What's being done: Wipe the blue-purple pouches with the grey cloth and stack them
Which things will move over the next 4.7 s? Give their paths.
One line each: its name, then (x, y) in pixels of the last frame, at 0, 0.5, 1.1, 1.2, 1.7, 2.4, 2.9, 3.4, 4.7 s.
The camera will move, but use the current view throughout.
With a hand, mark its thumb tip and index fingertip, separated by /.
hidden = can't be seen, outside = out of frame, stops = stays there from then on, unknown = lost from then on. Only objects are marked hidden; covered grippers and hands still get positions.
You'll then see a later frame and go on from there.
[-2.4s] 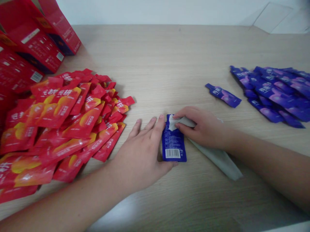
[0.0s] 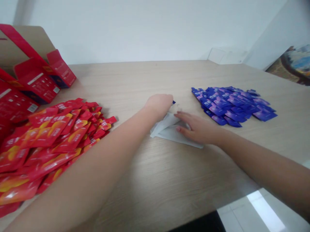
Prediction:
grey cloth: (170, 131) (164, 132) (150, 131) (149, 140) (172, 146) (174, 150) (175, 151) (177, 154) (183, 158)
blue-purple pouch: (173, 102) (144, 133) (148, 139) stops
left hand: (170, 110)/(169, 105) (139, 138)/(148, 134) (156, 150)/(144, 126) (154, 152)/(143, 126) (151, 155)/(142, 125) (150, 154)/(141, 127) stops
right hand: (177, 127)/(174, 115) (170, 133)/(169, 130) (158, 135)/(151, 133) (150, 146)/(145, 145) (149, 128)/(146, 124) (147, 134)/(144, 132) (148, 135)/(146, 137) (145, 139)/(144, 141) (152, 140)/(148, 141)

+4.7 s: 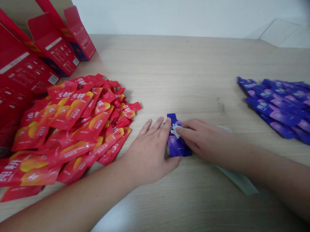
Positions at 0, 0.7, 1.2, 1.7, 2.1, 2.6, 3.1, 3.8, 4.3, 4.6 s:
grey cloth: (232, 175) (236, 173) (238, 175) (224, 168) (221, 174) (217, 168) (218, 168) (213, 164) (213, 157) (216, 170)
blue-purple pouch: (177, 139) (176, 139) (176, 139) (175, 139) (176, 139) (175, 139) (175, 139) (175, 139) (175, 135) (173, 132)
left hand: (179, 156)/(171, 122) (171, 157)/(171, 121) (171, 156)/(171, 121) (171, 156)/(171, 122) (181, 154)/(171, 122) (180, 157)/(172, 120) (179, 156)/(172, 120) (180, 156)/(171, 118) (190, 181)/(182, 155) (189, 187)/(181, 159)
right hand: (183, 139)/(178, 138) (183, 137)/(177, 139) (186, 138)/(185, 139) (187, 136)/(182, 134) (185, 144)/(177, 140) (181, 140)/(176, 143) (185, 139)/(175, 135) (178, 135)/(171, 135) (182, 128)/(174, 124) (179, 148)/(173, 150)

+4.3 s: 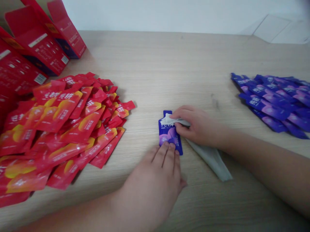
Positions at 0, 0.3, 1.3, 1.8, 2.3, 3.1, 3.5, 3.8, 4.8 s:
grey cloth: (207, 153) (209, 167) (198, 138) (200, 138) (201, 138) (207, 160) (210, 163) (209, 166) (204, 154)
blue-purple pouch: (170, 133) (168, 131) (169, 127) (152, 129) (163, 134) (168, 142) (169, 143) (169, 142) (167, 137)
left hand: (185, 178)/(178, 153) (184, 184)/(176, 157) (190, 167)/(183, 142) (167, 141)/(167, 137) (164, 144)/(168, 145) (177, 165)/(166, 119) (176, 167)/(164, 119) (176, 166)/(166, 119) (182, 173)/(182, 157)
right hand: (177, 126)/(169, 122) (173, 146)/(168, 149) (182, 107)/(180, 102) (185, 104)/(184, 99) (185, 106)/(184, 101) (171, 133)/(165, 131) (176, 135)/(168, 130) (172, 143)/(165, 143) (185, 122)/(180, 116)

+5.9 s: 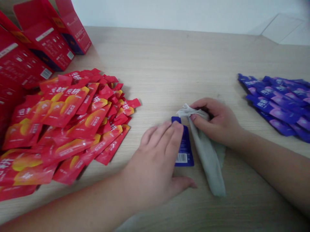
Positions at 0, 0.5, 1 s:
grey cloth: (207, 150) (218, 161) (227, 183)
left hand: (195, 183)/(183, 131) (190, 168)/(176, 124) (187, 171)/(174, 122)
right hand: (191, 118)/(188, 111) (184, 137)/(178, 136) (186, 160)/(179, 163)

